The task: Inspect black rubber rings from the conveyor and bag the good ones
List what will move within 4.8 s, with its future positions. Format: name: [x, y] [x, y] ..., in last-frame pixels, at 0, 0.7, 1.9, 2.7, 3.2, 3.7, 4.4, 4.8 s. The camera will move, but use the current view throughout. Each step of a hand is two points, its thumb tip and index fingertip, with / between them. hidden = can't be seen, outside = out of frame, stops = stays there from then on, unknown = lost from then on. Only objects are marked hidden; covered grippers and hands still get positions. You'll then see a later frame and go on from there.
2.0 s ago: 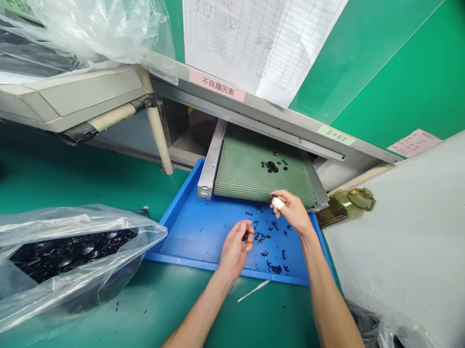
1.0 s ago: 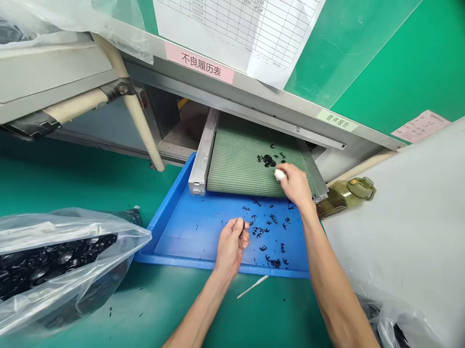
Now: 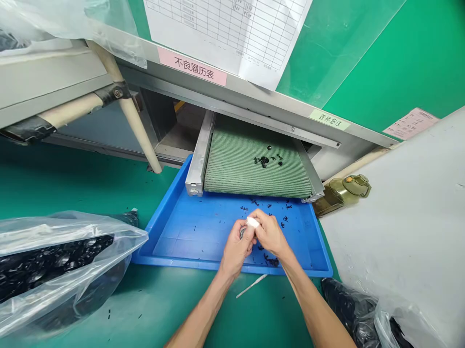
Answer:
black rubber ring: hidden hidden [277, 172] [277, 172] [277, 172] [278, 195] [279, 238] [268, 232]
left hand: [250, 224]/[253, 228] [244, 221]/[245, 219] [280, 253]/[270, 259] outside unknown
right hand: [253, 224]/[247, 226] [274, 165]/[266, 162] [275, 249]/[268, 237] unknown

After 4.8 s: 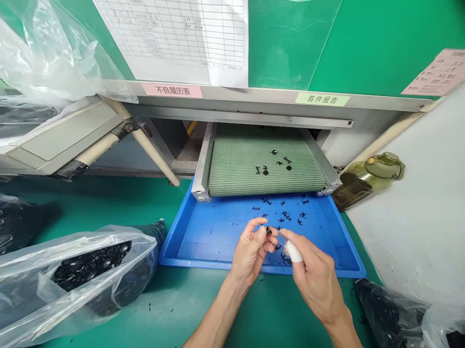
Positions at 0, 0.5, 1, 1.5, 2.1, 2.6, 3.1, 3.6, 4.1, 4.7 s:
white-handled trimming knife: hidden [323, 277] [319, 264] hidden hidden [312, 251] [311, 247] [315, 262] [315, 255] hidden
black rubber ring: [269, 231] [264, 231] [263, 233] [252, 218] hidden hidden hidden hidden hidden hidden
black rubber ring: [265, 172] [265, 172] [265, 172] [265, 172] [260, 205] [258, 218] [258, 220] [258, 220] [263, 222] [263, 220]
left hand: [266, 229]/[268, 224] [263, 231]/[260, 229] [264, 234]/[259, 230] [256, 221]/[252, 217] [255, 207]/[260, 203] [255, 213]/[263, 216] [256, 218]/[260, 219] [258, 220]/[258, 215] [262, 222]/[260, 220] [262, 218]/[261, 216]
right hand: [294, 250]/[278, 232] [285, 248]/[270, 238] [281, 243]/[271, 239] [278, 216]/[270, 209] [269, 208]/[260, 202] [280, 227]/[269, 217] [281, 232]/[267, 228] [279, 238]/[270, 235] [279, 236]/[270, 234] [275, 229]/[265, 223]

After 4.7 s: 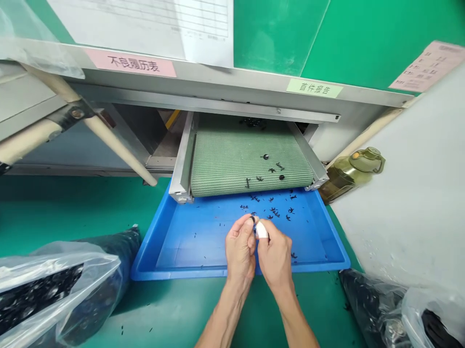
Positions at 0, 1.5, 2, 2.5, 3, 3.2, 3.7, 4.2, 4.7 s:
white-handled trimming knife: hidden hidden hidden hidden [323, 269] [323, 271] [316, 276] hidden hidden
black rubber ring: [282, 177] [256, 238] [252, 244] [244, 249] [250, 255] [249, 255] [248, 253] [252, 241] hidden
black rubber ring: [265, 157] [265, 157] [265, 157] [265, 157] [265, 157] [265, 157] [265, 157] [265, 157] [235, 237]
left hand: [253, 219]/[251, 216] [262, 234]/[263, 230] [256, 230]/[261, 227] [255, 236]/[256, 227] [258, 239]/[260, 231] [257, 240]/[260, 232] [258, 239]/[259, 232] [254, 235]/[252, 232] [245, 231]/[253, 233]
right hand: [266, 230]/[255, 224] [267, 237]/[266, 231] [284, 234]/[275, 217] [279, 251]/[266, 243] [280, 251]/[265, 247] [280, 253]/[265, 248] [272, 250]/[262, 248] [285, 186]/[277, 175] [260, 231]/[248, 229]

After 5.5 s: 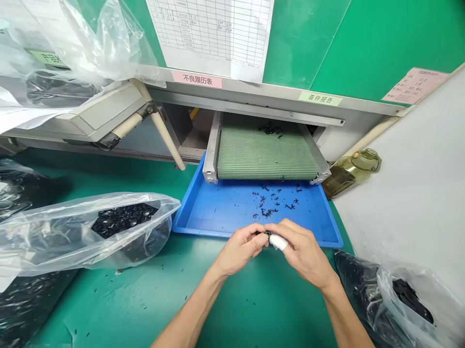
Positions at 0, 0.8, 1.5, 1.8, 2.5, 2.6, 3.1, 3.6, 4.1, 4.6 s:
white-handled trimming knife: hidden [339, 293] [340, 286] [341, 282] hidden hidden hidden hidden hidden hidden
black rubber ring: [267, 235] [286, 273] [287, 269] [289, 272] [285, 248] [285, 248] [275, 227] [280, 236] hidden hidden
left hand: [268, 236]/[270, 241] [273, 251]/[275, 259] [275, 254]/[274, 262] [276, 254]/[276, 264] [274, 239]/[277, 240] [275, 239]/[278, 242] [269, 222]/[273, 224] [259, 221]/[276, 219] [262, 228]/[280, 225] [279, 254]/[276, 223]
right hand: [280, 237]/[263, 227] [294, 267]/[277, 256] [296, 266]/[277, 253] [297, 267]/[278, 256] [285, 254]/[272, 243] [289, 254]/[277, 240] [287, 259]/[275, 248] [286, 279]/[273, 267] [288, 264]/[278, 246] [282, 249]/[277, 248]

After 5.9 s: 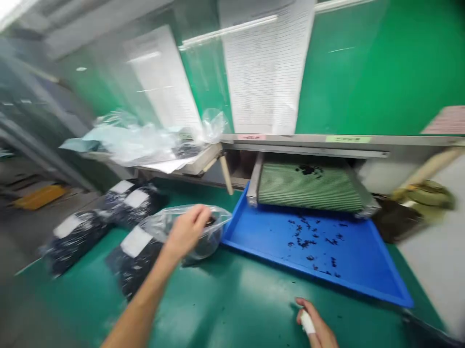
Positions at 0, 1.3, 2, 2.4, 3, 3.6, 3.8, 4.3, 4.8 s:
white-handled trimming knife: hidden hidden [381, 257] [374, 264] [355, 238] [341, 219] [337, 214] [346, 233] [357, 257]
black rubber ring: hidden [310, 184] [312, 224] [310, 225] [290, 226] hidden hidden hidden hidden
black rubber ring: hidden hidden hidden hidden hidden hidden [292, 198] [296, 216] [299, 223]
left hand: [213, 213]/[213, 221] [310, 184]/[309, 180] [313, 224]/[313, 223] [312, 226]/[311, 223] [292, 226]/[288, 225] [281, 210]/[285, 210] [288, 199]/[292, 198] [295, 216]/[300, 214] [299, 224]/[298, 222]
right hand: [305, 322]/[292, 304] [333, 277]/[317, 257] [337, 242]/[316, 229] [327, 237]/[312, 229] [318, 181]/[311, 176] [313, 182]/[302, 179] [306, 202]/[291, 195] [319, 228]/[304, 213] [317, 239]/[305, 236]

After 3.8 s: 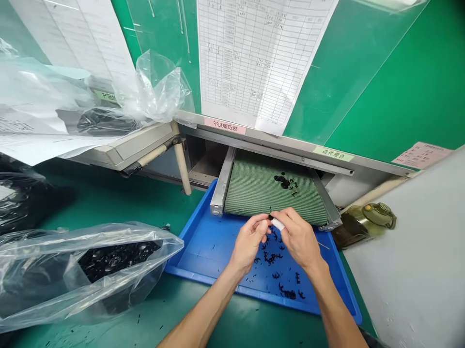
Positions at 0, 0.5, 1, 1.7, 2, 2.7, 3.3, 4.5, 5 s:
white-handled trimming knife: [322, 245] [333, 273] [347, 310] [332, 346] hidden hidden hidden outside [333, 208]
black rubber ring: [270, 217] [275, 246] [281, 260] [276, 259] [260, 265] hidden hidden hidden hidden
black rubber ring: hidden hidden hidden hidden hidden hidden [274, 276] [273, 278] [262, 279]
left hand: [266, 221]/[269, 217] [275, 248]/[279, 241] [280, 263]/[278, 257] [276, 259]/[271, 254] [260, 260]/[256, 259] [253, 242]/[260, 242] [274, 279]/[276, 272] [277, 278]/[274, 274] [265, 270]/[262, 269]
right hand: [285, 224]/[269, 214] [300, 262]/[283, 241] [299, 280]/[284, 274] [284, 268]/[275, 270] [306, 211]/[298, 204] [287, 225]/[271, 221] [296, 294]/[275, 275] [282, 289]/[274, 295] [304, 192]/[294, 186]

